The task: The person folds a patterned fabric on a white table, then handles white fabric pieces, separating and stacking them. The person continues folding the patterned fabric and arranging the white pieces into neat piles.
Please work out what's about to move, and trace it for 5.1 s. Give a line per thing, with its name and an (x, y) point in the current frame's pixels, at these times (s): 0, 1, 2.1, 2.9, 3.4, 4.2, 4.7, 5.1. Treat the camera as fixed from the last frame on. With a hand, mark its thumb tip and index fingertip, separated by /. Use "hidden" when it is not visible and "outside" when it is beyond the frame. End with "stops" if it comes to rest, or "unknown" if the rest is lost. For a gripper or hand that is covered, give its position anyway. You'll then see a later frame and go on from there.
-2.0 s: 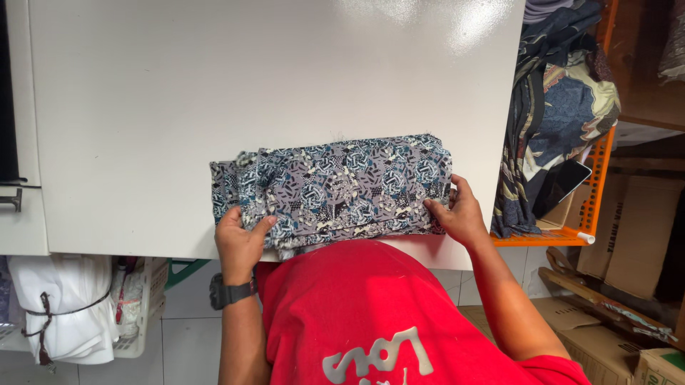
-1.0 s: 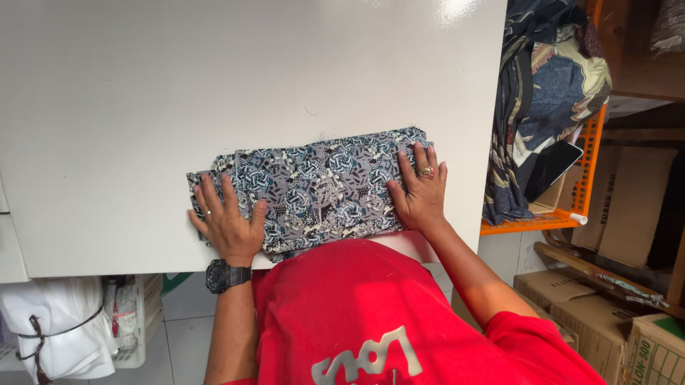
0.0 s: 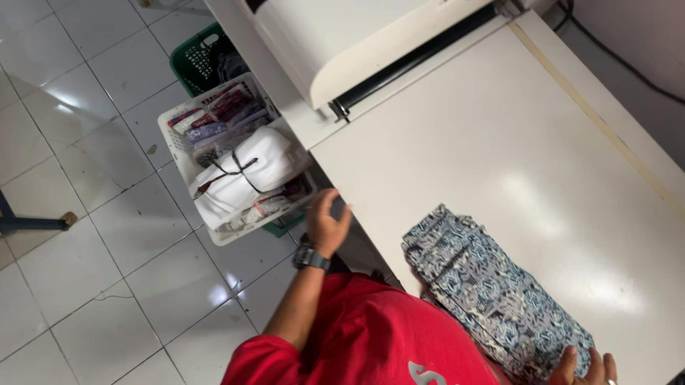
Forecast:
bundle of long white fabric pieces: (246, 174) (261, 184) outside outside outside outside outside outside
dark fabric tie strip: (240, 172) (240, 188) (643, 246) outside outside outside (659, 334) (656, 306)
left hand: (349, 207)/(336, 192) (256, 210)/(237, 171) outside (681, 300)/(684, 288) outside outside outside outside
right hand: (579, 338)/(597, 345) (468, 296)/(483, 290) outside outside outside outside outside outside

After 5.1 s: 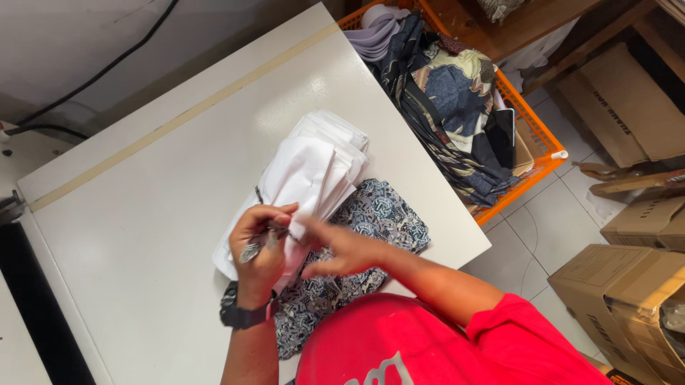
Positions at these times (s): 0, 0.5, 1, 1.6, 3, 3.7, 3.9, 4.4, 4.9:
bundle of long white fabric pieces: (298, 195) (298, 195) (308, 197) (319, 182) (285, 198) (274, 209) stops
dark fabric tie strip: (270, 230) (222, 211) (205, 234) stops
uneven stack of white fabric pieces: hidden hidden hidden hidden (375, 221) (371, 222) (398, 225) (266, 230) (88, 180)
left hand: (280, 218)/(277, 217) (162, 244)/(104, 257) (292, 200)/(259, 184) (321, 205)/(284, 181) (299, 192)/(268, 180) (367, 247)/(346, 199) (372, 259)/(362, 212) (252, 255)/(226, 215) (141, 282)/(151, 264)
right hand: (314, 272)/(306, 220) (438, 236)/(441, 224) (347, 213)/(351, 198) (333, 228)/(336, 205) (365, 212)/(349, 191) (372, 238)/(362, 216) (398, 250)/(382, 213) (303, 281)/(289, 222) (102, 133)/(106, 130)

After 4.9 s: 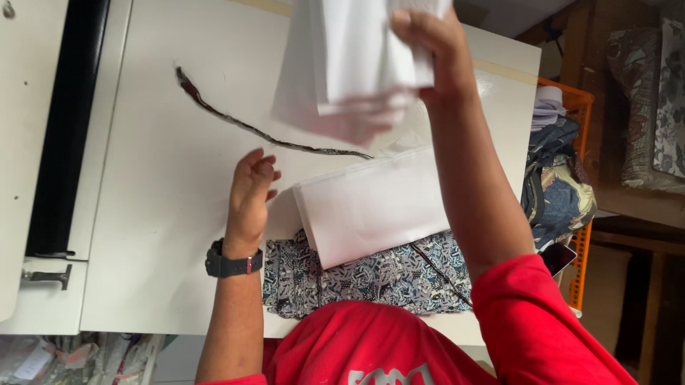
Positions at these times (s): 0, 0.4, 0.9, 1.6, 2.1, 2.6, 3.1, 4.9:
bundle of long white fabric pieces: (380, 205) (378, 202) (408, 203) (426, 185) (426, 185) (426, 185) (426, 185) (377, 195)
uneven stack of white fabric pieces: (353, 59) (302, 51) stops
stack of wide white fabric strips: hidden hidden hidden (364, 216) (366, 218) (358, 217) (360, 215) outside
left hand: (269, 168)/(267, 150) (312, 214)/(287, 192) (302, 220)/(312, 196) (349, 239)/(336, 207) (346, 236)/(311, 207) (341, 231)/(339, 201) (360, 240)/(346, 212) (310, 209)/(297, 191)
right hand: (406, 34)/(398, 29) (353, 87)/(382, 65) (348, 266)/(367, 221) (370, 240)/(371, 218) (375, 239)/(373, 220) (378, 227)/(368, 221) (375, 218)/(368, 214) outside

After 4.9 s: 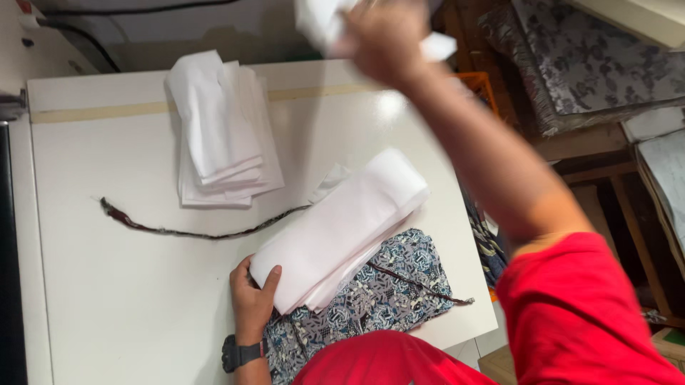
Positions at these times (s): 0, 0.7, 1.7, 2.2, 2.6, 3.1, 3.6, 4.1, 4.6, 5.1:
stack of patterned fabric pieces: (364, 299) (364, 299) (364, 299) (364, 299) (364, 299) (345, 289) (353, 287) (339, 289) (344, 289) (346, 286)
bundle of long white fabric pieces: (337, 230) (363, 221) (451, 203) (464, 68) (439, 56) (434, 75) (480, 156) stops
dark fabric tie strip: (262, 226) (262, 226) (262, 226) (262, 226) (262, 226) (262, 226) (262, 226) (387, 200) (450, 167) (450, 167)
stack of wide white fabric strips: (342, 24) (303, 117) stops
left hand: (279, 270)/(262, 258) (343, 222)/(309, 199) (400, 201)/(386, 178) (437, 161)/(420, 143) (367, 185)/(348, 164) (304, 312)/(249, 305) (302, 316)/(277, 310) (290, 315)/(263, 309) (296, 321)/(266, 316) (294, 324)/(277, 314)
right hand: (345, 35)/(360, 24) (414, 203)/(423, 205) (410, 187)/(398, 162) (438, 87)/(431, 78) (398, 135)/(421, 102) (393, 145)/(415, 102) (438, 218)/(457, 205) (376, 206)/(385, 195) (495, 185)/(512, 169) (419, 271)/(438, 249)

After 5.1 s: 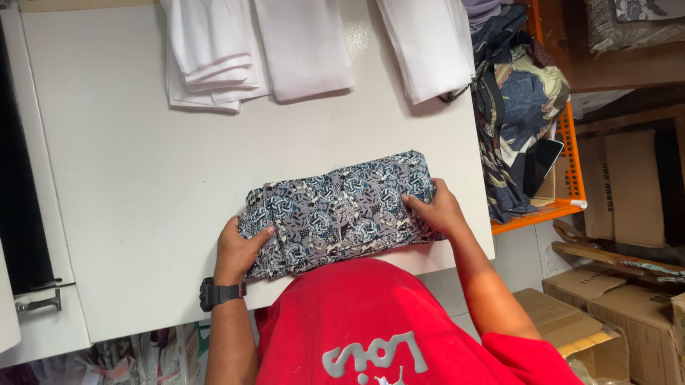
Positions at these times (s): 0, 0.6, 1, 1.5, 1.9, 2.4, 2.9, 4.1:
stack of patterned fabric pieces: (337, 214) (335, 210) (341, 222) (335, 231) stops
single patterned fabric piece: hidden hidden hidden hidden hidden hidden (261, 213) (203, 193)
left hand: (271, 229)/(257, 219) (262, 223)/(246, 215) (269, 243)/(250, 233) (303, 240)/(281, 240) (291, 235)/(287, 243) (319, 247)/(319, 239) (176, 225)/(182, 222) (104, 217)/(129, 228)
right hand: (404, 199)/(430, 182) (403, 196)/(410, 188) (405, 212)/(420, 196) (424, 195)/(435, 183) (412, 200)/(421, 189) (342, 239)/(325, 207) (340, 183)/(334, 180) (288, 173)/(289, 179)

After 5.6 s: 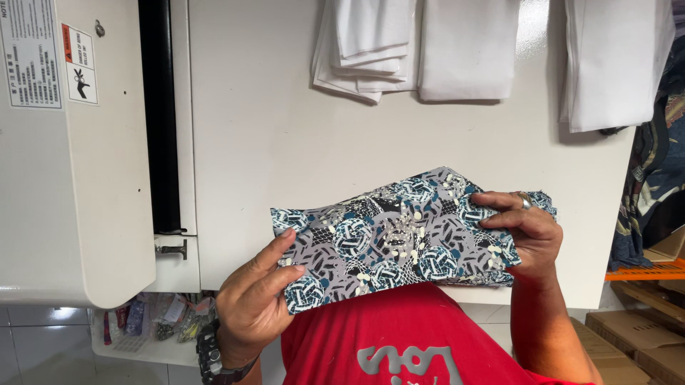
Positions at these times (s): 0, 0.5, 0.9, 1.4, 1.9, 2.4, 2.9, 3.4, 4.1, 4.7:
single patterned fabric piece: (394, 237) (363, 256) (359, 254) (364, 220) (351, 212) (353, 227) (338, 164) (346, 163) stops
small bunch of white fabric pieces: hidden hidden hidden hidden hidden hidden hidden outside (352, 83) (335, 115)
left hand: (299, 272)/(298, 265) (277, 312)/(268, 297) (277, 317)/(268, 310) (268, 243)/(269, 240) (258, 246)/(261, 248) (264, 246)/(275, 248) (279, 155)/(276, 161) (274, 178)/(254, 169) (317, 124)/(342, 115) (318, 115)/(323, 102)
right hand: (475, 248)/(483, 222) (455, 257)/(461, 244) (453, 256)/(456, 239) (442, 202)/(437, 195) (443, 187)/(438, 191) (436, 188)/(430, 191) (396, 144)/(402, 143) (355, 58)/(359, 52) (394, 88)/(389, 83) (350, 85)/(353, 89)

